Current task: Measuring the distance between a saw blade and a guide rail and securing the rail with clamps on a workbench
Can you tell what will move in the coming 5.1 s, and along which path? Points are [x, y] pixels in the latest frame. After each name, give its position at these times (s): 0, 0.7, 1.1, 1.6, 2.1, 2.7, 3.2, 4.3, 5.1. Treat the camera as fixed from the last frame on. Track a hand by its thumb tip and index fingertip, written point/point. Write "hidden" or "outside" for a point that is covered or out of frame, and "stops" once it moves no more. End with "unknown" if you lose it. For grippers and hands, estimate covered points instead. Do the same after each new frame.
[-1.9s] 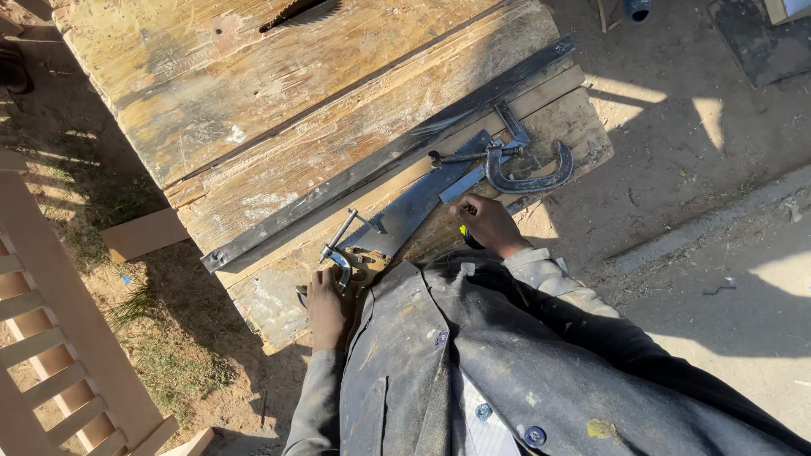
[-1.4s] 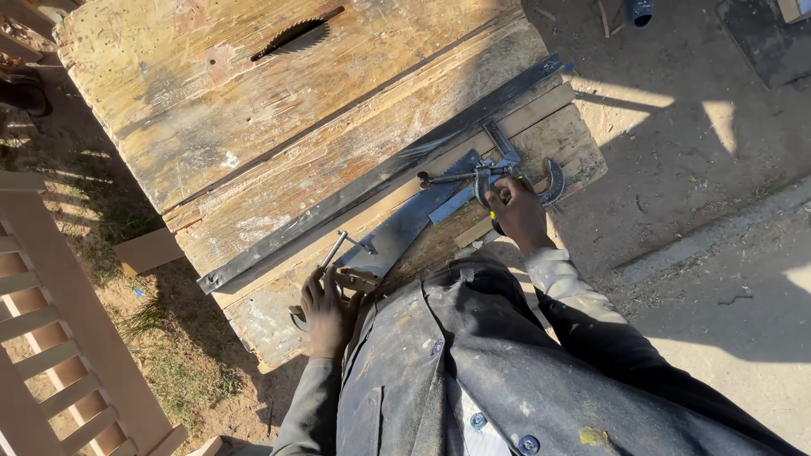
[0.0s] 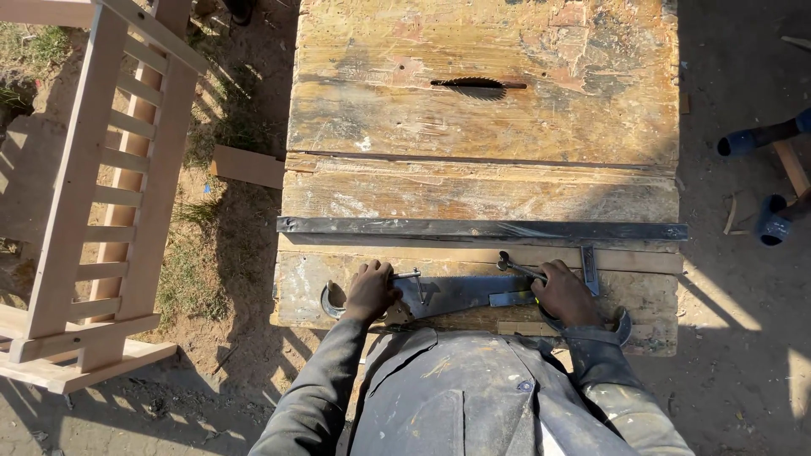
long dark metal guide rail: [482, 229] [482, 229] [482, 229] [482, 229] [482, 229] [482, 229] [482, 229] [479, 227] [452, 226]
black and yellow tape measure: [542, 304] [535, 311] [538, 314] [538, 313] [536, 313] [536, 313] [595, 286] [638, 286] [607, 277]
left hand: [394, 295]/[389, 277] [391, 293]/[387, 276] [390, 288]/[387, 274] [398, 283]/[387, 274] [397, 283]/[386, 274] [397, 283]/[386, 273] [350, 232]/[336, 236] [305, 222]/[272, 215] [298, 221]/[271, 219]
right hand: [539, 280]/[537, 271] [533, 282]/[538, 274] [530, 282]/[541, 272] [526, 286]/[538, 277] [525, 288]/[537, 275] [523, 289]/[534, 277] [597, 260]/[612, 249] [643, 257]/[679, 256] [619, 252]/[635, 244]

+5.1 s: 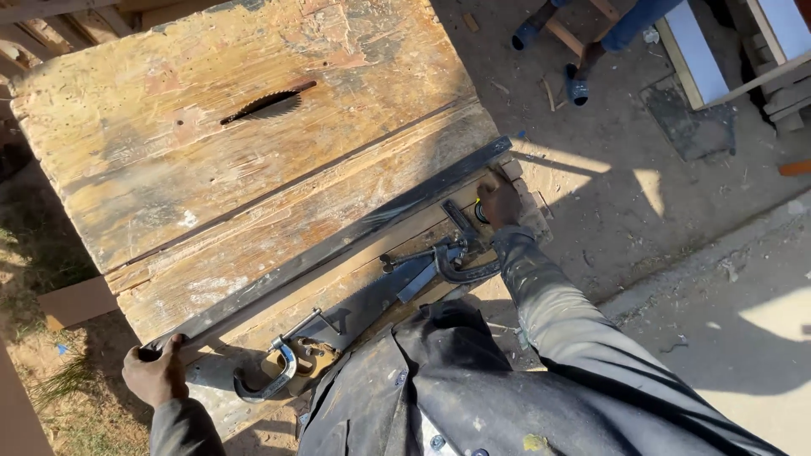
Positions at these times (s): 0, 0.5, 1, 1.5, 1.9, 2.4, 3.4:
long dark metal guide rail: [332, 246] [359, 230] [362, 237] [355, 240] [360, 245] [354, 253] [341, 266]
black and yellow tape measure: [483, 210] [497, 180] [502, 192] [506, 184] [504, 192] [506, 192] [506, 198]
left hand: [176, 333]/[144, 349] [179, 331]/[144, 346] [182, 333]/[142, 347] [179, 335]/[142, 348] [187, 343]/[156, 358] [189, 349]/[152, 366] [187, 354]/[149, 369]
right hand: [479, 186]/[488, 171] [486, 157]/[509, 137] [489, 171]/[513, 148] [495, 161]/[508, 152] [489, 170]/[514, 148] [492, 168]/[513, 150] [497, 176]/[517, 158]

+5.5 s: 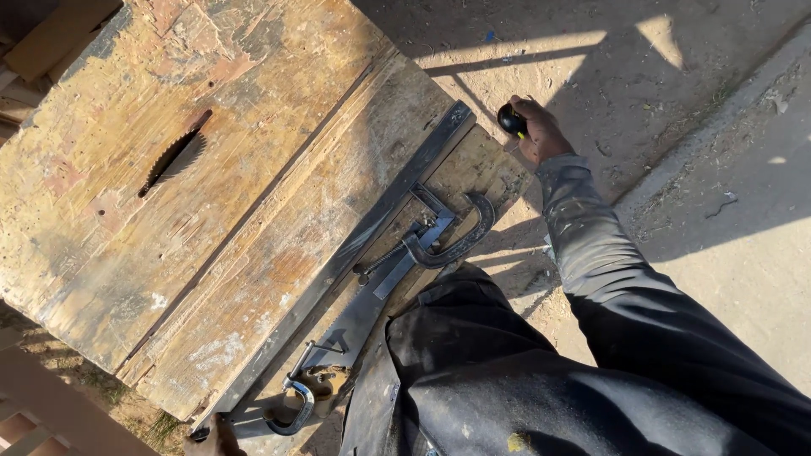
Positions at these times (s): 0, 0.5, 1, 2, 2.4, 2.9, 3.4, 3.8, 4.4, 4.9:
black and yellow tape measure: [512, 120] [487, 96] [482, 95] [512, 101] [568, 151] [606, 97] outside outside outside outside
right hand: [514, 98]/[516, 103] [478, 82]/[482, 75] [475, 88]/[477, 85] [521, 72]/[498, 88] [559, 131]/[534, 150] [588, 88]/[567, 112] outside outside outside outside

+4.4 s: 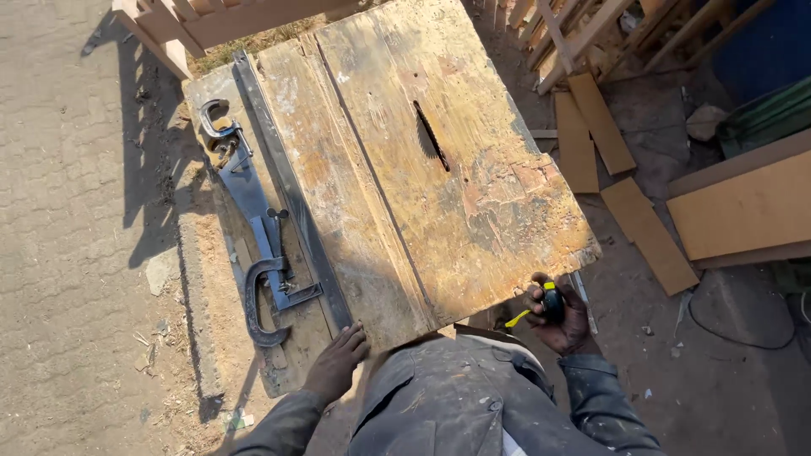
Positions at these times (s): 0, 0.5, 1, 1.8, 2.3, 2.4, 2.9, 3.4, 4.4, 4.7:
long dark metal guide rail: [291, 196] [291, 196] [291, 196] [291, 196] [303, 204] [301, 208] stops
black and yellow tape measure: [551, 303] [508, 286] [546, 266] [573, 204] [526, 143] [508, 135] [482, 133] stops
left hand: [348, 358]/[371, 343] [502, 277]/[497, 270] [534, 278]/[517, 276] [366, 272]/[365, 281] [375, 337]/[351, 346] [374, 348]/[350, 353] [374, 363]/[351, 363] [378, 356]/[354, 362] [368, 357]/[348, 366] [370, 359]/[348, 367]
right hand: [561, 279]/[537, 278] [508, 300]/[485, 270] [557, 282]/[530, 269] [561, 207]/[561, 214] [518, 147]/[519, 150] [499, 139]/[503, 142] [473, 136]/[475, 139] [476, 133]/[475, 133] [476, 137]/[476, 143] [477, 138]/[475, 142]

